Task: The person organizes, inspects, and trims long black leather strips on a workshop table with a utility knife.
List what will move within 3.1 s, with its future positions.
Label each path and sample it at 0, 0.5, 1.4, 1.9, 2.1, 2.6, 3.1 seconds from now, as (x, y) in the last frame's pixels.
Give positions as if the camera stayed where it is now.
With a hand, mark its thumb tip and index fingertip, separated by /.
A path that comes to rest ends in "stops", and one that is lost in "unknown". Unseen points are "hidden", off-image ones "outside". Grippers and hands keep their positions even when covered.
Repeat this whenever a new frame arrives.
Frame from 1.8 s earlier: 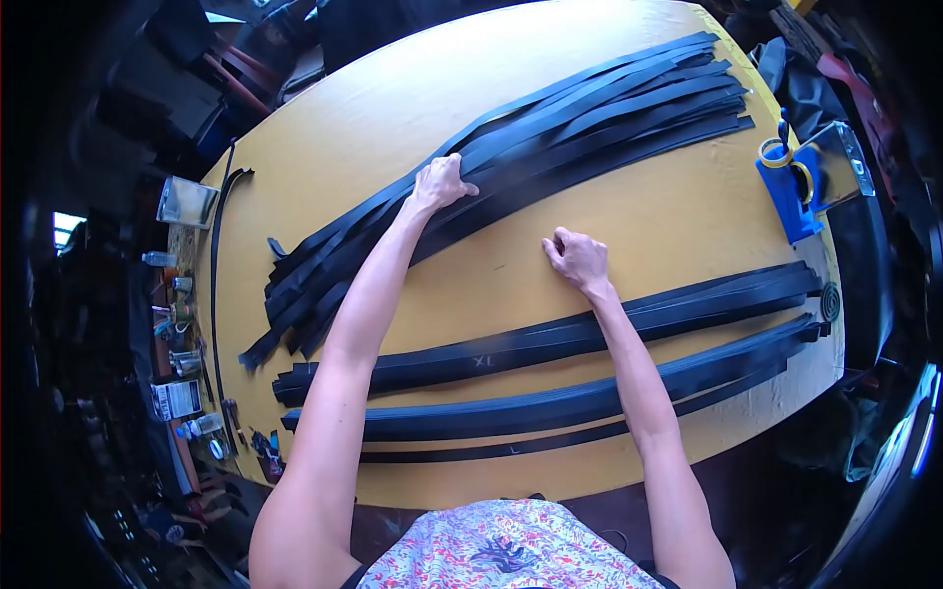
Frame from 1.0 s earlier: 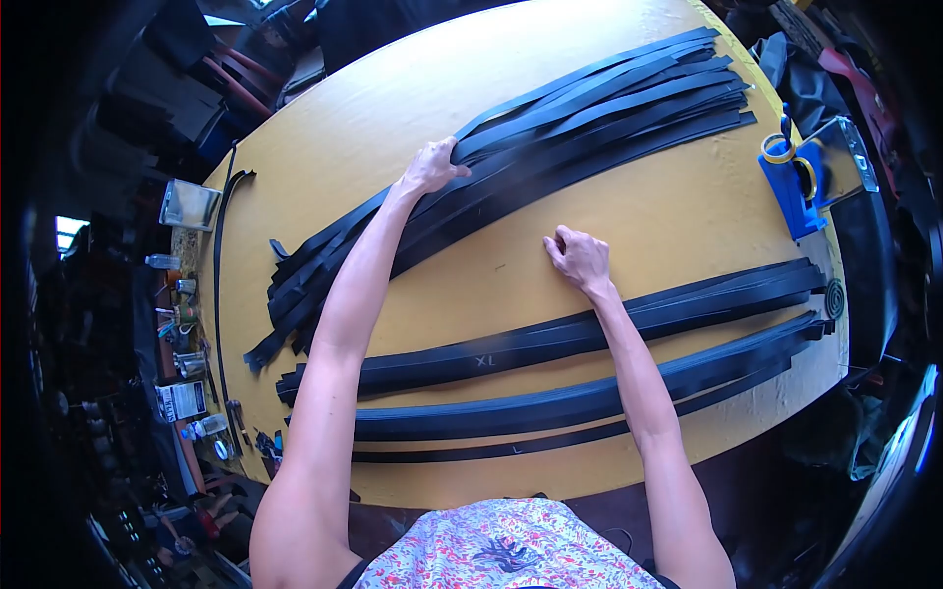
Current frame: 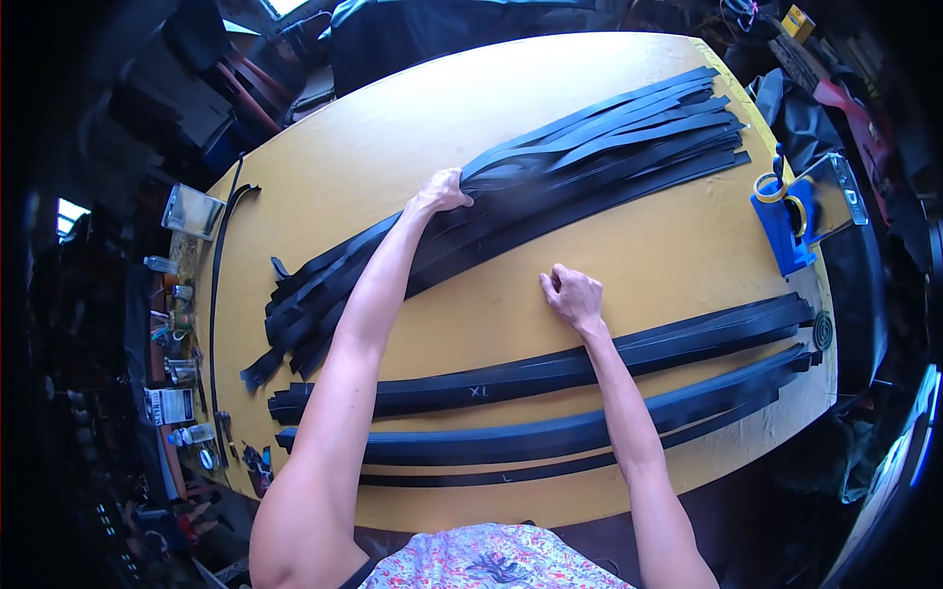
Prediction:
bundle of long black leather strips: (483, 171) (473, 159) (475, 161) (470, 156) (473, 161) (476, 169) (469, 162)
left hand: (470, 201)/(459, 180) (458, 173)/(452, 154) (456, 172)/(455, 163) (463, 174)/(452, 161) (458, 189)/(451, 171) stops

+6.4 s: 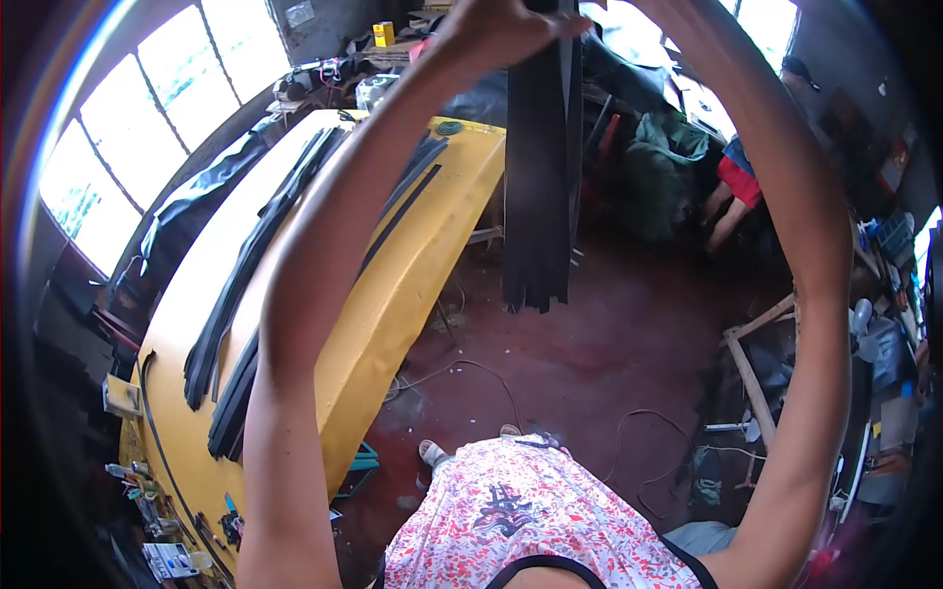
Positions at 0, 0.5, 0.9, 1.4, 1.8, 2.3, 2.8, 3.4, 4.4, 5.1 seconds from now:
bundle of long black leather strips: hidden (556, 117) (537, 110) (511, 102) (515, 116) (509, 172) (392, 275) (334, 357) (346, 398) (312, 360)

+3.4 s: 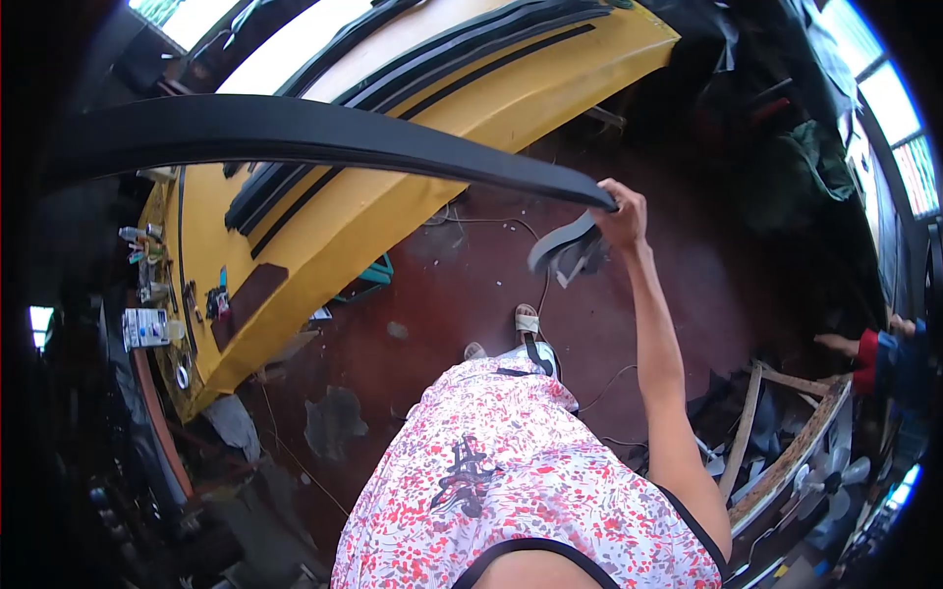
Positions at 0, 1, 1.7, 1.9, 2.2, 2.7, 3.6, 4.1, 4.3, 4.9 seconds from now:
bundle of long black leather strips: (368, 138) (337, 157) (332, 130) (366, 117) (407, 83) (448, 72) (300, 141) (245, 237) (245, 246) (239, 248)
right hand: (592, 202)/(595, 193) (596, 110)/(575, 93) (581, 18)/(568, 18) (581, 37)/(574, 37) (600, 14)/(585, 13) (638, 18)/(629, 16) (462, 102)/(445, 89) (309, 217)/(298, 205) (296, 235)/(286, 226) (294, 225)/(288, 220)

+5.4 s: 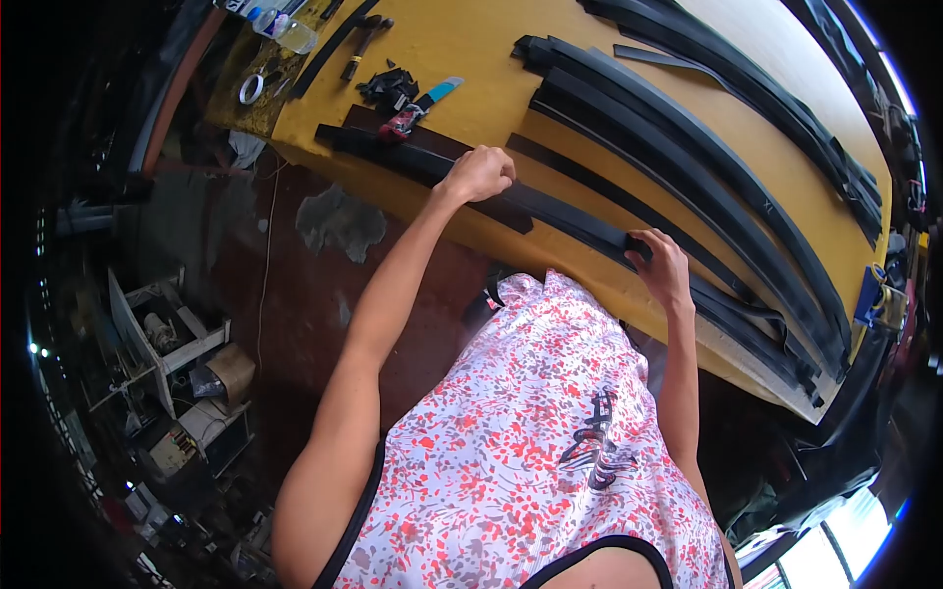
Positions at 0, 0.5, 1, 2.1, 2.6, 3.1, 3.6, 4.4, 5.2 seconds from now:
long black leather strip: hidden hidden (619, 237) (632, 235) (643, 252) (647, 255) (656, 259) (655, 253) (657, 241)
left hand: (505, 182)/(507, 174) (508, 177)/(507, 172) (504, 168)/(502, 166) (472, 166)/(488, 155) (468, 171)/(477, 164) (468, 171)/(475, 161) (472, 145)/(476, 137) (477, 135)/(477, 125) (473, 107)/(473, 102)
right hand: (632, 255)/(635, 235) (628, 257)/(632, 236) (622, 251)/(626, 231) (539, 197)/(544, 173) (538, 207)/(543, 187) (539, 207)/(547, 186) (539, 189)/(550, 165) (537, 189)/(541, 156) (555, 178)/(558, 151)

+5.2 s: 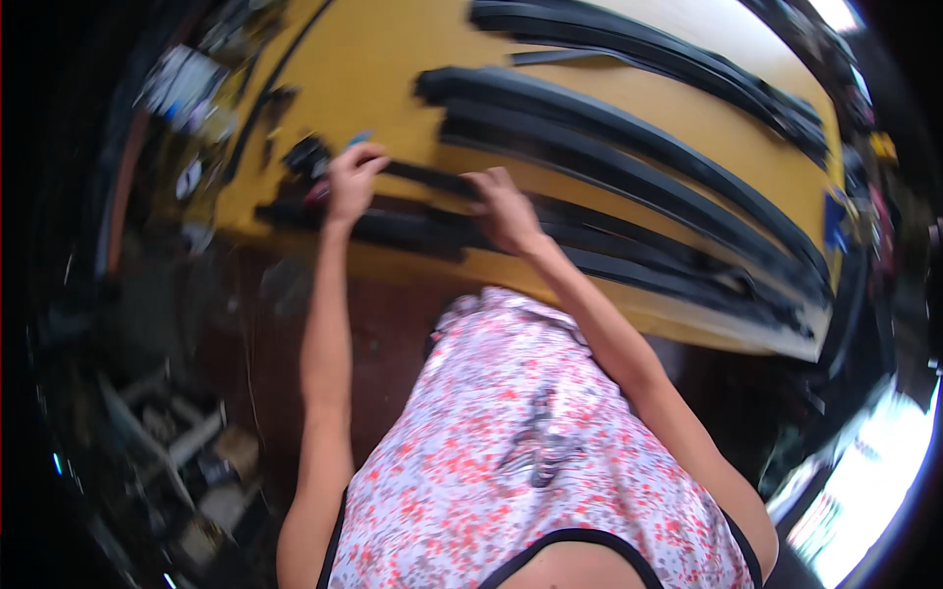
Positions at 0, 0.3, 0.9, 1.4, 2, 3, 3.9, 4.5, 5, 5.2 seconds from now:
bundle of long black leather strips: (538, 255) (538, 255) (538, 255) (538, 255) (538, 255) (538, 255) (511, 251) stops
long black leather strip: (589, 239) (593, 232) (655, 251) (712, 191) (700, 114) (661, 107) stops
left hand: (381, 160)/(379, 155) (332, 148)/(332, 141) (214, 208)/(213, 204) (241, 155)/(238, 152) (397, 15)/(389, 13) (413, 202)/(411, 193) (428, 227)/(426, 218) (421, 226)/(415, 218) stops
right hand: (473, 206)/(469, 180) (520, 197)/(522, 188) (824, 297)/(825, 281) (868, 259)/(871, 245) (845, 228)/(848, 216) (521, 226)/(521, 214) (518, 255)/(524, 237) stops

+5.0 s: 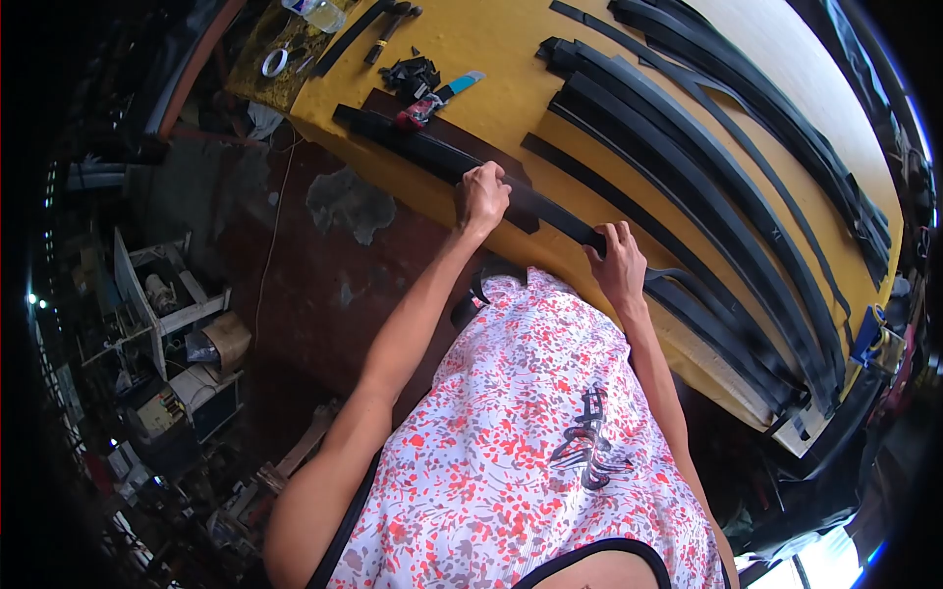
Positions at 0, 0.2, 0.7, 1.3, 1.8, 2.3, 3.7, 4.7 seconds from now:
bundle of long black leather strips: (586, 236) (587, 237) (592, 242) (617, 262) stops
long black leather strip: hidden hidden hidden (623, 243) (645, 244) (709, 214) (725, 161) (738, 124)
left hand: (508, 188)/(500, 175) (505, 185)/(494, 173) (508, 189)/(504, 176) (511, 161)/(515, 154) (486, 124)/(492, 121) (376, 31)/(380, 28) outside (508, 171)/(512, 155)
right hand: (588, 249)/(601, 233) (589, 249)/(601, 233) (591, 248)/(604, 233) (620, 226)/(637, 210) (634, 250)/(640, 228) (838, 435)/(850, 414) (868, 357)/(877, 348) (573, 223)/(585, 205)

